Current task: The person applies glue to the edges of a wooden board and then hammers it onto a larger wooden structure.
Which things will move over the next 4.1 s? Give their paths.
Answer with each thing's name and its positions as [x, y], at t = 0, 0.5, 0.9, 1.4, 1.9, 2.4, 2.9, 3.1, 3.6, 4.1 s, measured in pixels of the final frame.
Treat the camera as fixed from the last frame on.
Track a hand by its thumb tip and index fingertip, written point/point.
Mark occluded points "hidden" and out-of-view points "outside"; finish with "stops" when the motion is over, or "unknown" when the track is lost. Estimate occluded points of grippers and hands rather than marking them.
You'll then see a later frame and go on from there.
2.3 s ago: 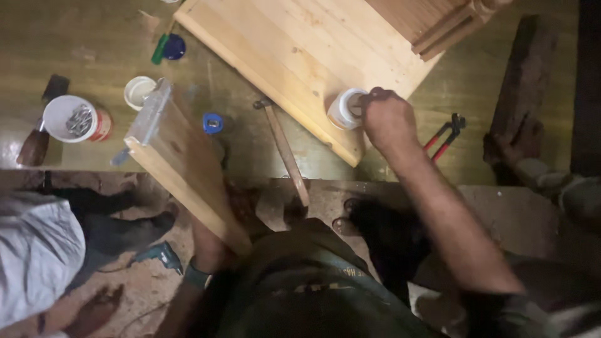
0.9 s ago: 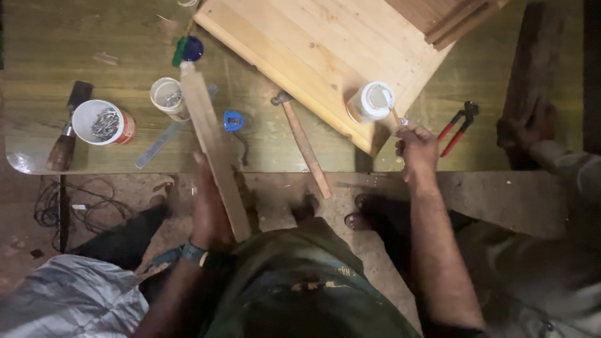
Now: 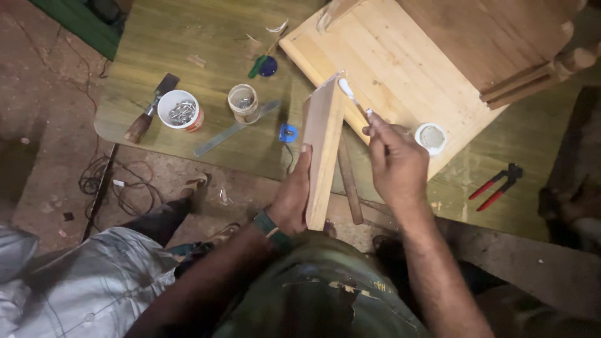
small wooden board with curved edge: [322, 148] [326, 131] [327, 116] [327, 105] [325, 100] [303, 106] [313, 117] [322, 128] [353, 137] [346, 108]
thin wooden glue stick: [358, 105] [347, 121] [341, 146] [349, 180] [351, 194] [448, 145] [448, 133] [441, 138] stops
left hand: [305, 146]/[330, 159] [308, 134]/[338, 142] [309, 124]/[340, 130] [308, 113]/[337, 119] [307, 109]/[336, 113] [288, 111]/[316, 129] [297, 126]/[322, 137] [307, 129]/[331, 131] [333, 136]/[356, 159] [321, 115]/[348, 128]
right hand: [375, 135]/[372, 114] [373, 159]/[368, 140] [372, 181]/[367, 168] [373, 208]/[366, 197] [376, 208]/[370, 197] [455, 170]/[452, 170] [470, 149]/[472, 147] [478, 152]/[489, 143] [392, 112]/[381, 75] [353, 183]/[338, 156]

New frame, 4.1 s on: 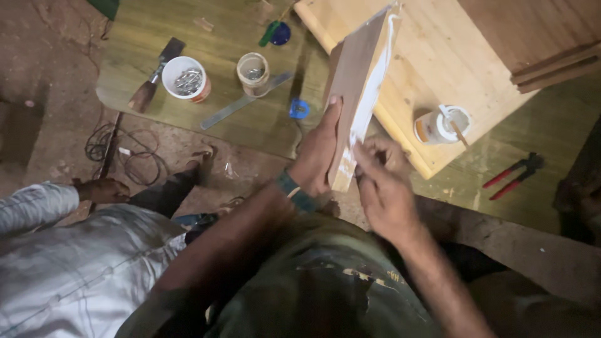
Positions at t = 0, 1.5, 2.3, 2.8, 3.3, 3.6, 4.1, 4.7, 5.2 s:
small wooden board with curved edge: [361, 94] [380, 135] [371, 132] [376, 137] [376, 134] [377, 103] [359, 99] [382, 117] [384, 128]
left hand: [333, 101]/[361, 116] [354, 133]/[372, 163] [346, 129]/[370, 153] [350, 134]/[370, 160] [351, 132]/[374, 150] [348, 113]/[372, 134] [338, 106]/[366, 123] [352, 119]/[376, 138] [357, 128]/[379, 150]
right hand: [364, 175]/[350, 146] [449, 110]/[433, 64] [410, 145]/[410, 110] [449, 109]/[437, 64] [445, 128]/[417, 88] [380, 205]/[354, 184] [368, 215]/[352, 195] [425, 159]/[416, 115] [451, 129]/[454, 79]

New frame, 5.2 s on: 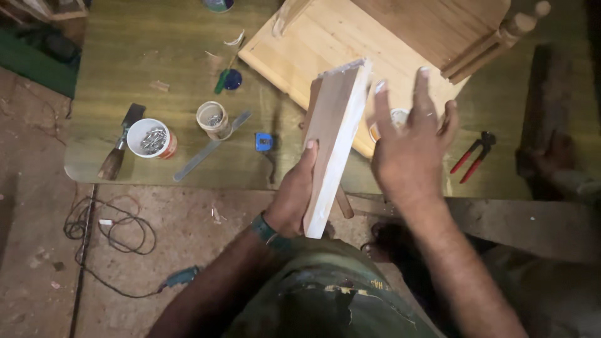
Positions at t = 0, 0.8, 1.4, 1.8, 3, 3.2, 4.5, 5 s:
small wooden board with curved edge: [336, 141] [333, 126] [471, 159] [493, 163] [469, 137] [466, 136] [452, 136] [452, 137]
left hand: [312, 145]/[337, 161] [316, 151]/[318, 141] [403, 185]/[403, 179] [441, 201]/[438, 179] [369, 124]/[356, 99] [399, 167]/[400, 152] [400, 173]/[405, 161] [400, 174]/[405, 162]
right hand: [391, 130]/[381, 89] [394, 181]/[395, 160] [452, 186]/[451, 170] [475, 180]/[484, 173] [477, 144]/[488, 140] [473, 138]/[481, 140] [465, 133]/[477, 138] [464, 132]/[469, 136]

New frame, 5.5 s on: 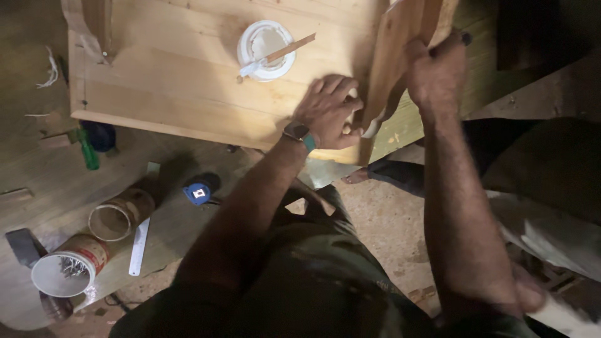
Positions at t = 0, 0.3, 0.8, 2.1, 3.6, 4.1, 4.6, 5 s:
small wooden board with curved edge: [399, 52] [391, 58] [399, 53] [397, 42] [356, 92] [359, 95] [362, 87] [374, 77]
wooden-handled hammer: [310, 192] [310, 192] [310, 192] [310, 192] [310, 192] [310, 192] [336, 194] [420, 230]
left hand: [357, 137]/[356, 108] [358, 144]/[353, 105] [352, 144]/[343, 118] [357, 134]/[349, 122] [348, 117]/[342, 114] [367, 113]/[342, 111] [365, 108]/[338, 109] [370, 113]/[355, 104]
right hand: [414, 45]/[427, 43] [415, 41]/[425, 31] [378, 72]/[411, 57] [381, 59]/[394, 51] unknown

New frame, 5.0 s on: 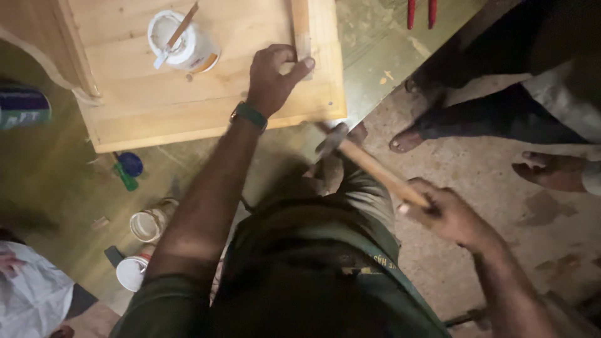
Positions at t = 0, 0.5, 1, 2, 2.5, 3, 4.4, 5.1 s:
small wooden board with curved edge: [300, 28] outside outside outside [269, 7] [265, 4] [183, 95] [173, 139]
wooden-handled hammer: [376, 171] [391, 68] [368, 39] [327, 74] stops
red-handled pincers: [422, 11] [422, 11] [422, 11] [422, 11] [422, 11] outside [293, 128] [248, 150]
left hand: [311, 67]/[300, 65] [311, 73]/[300, 54] [312, 60]/[296, 52] [324, 68]/[318, 56] [289, 89]/[277, 78] [277, 92]/[266, 68] [198, 155]/[145, 138] [168, 173]/[135, 146]
right hand: [401, 204]/[397, 191] [393, 104]/[398, 101] [358, 61]/[362, 61] [356, 3]/[350, 8] [382, 16]/[396, 3] outside [339, 138]/[330, 120] [305, 151]/[298, 144]

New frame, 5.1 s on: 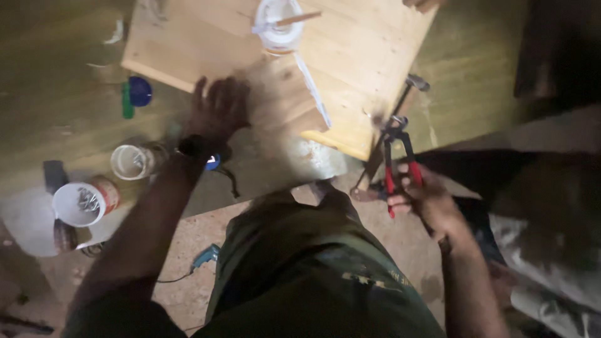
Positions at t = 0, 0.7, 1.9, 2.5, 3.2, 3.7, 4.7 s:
small wooden board with curved edge: [277, 101] [282, 109] [282, 109] [282, 109] [273, 108] [371, 129] [443, 74]
red-handled pincers: [400, 160] [399, 146] [397, 149] [390, 171] [419, 123] [418, 132] [414, 153]
left hand: [247, 126]/[245, 86] [389, 143]/[382, 151] [378, 147]/[379, 154] [370, 157]/[366, 161] [246, 121]/[256, 139] [319, 157]/[328, 156] [384, 145]/[380, 128]
right hand: [407, 181]/[396, 171] [405, 151]/[406, 158] [402, 168]/[393, 161] [388, 197]/[384, 194] [403, 144]/[423, 131] [356, 190]/[373, 167] [436, 87]/[452, 92]

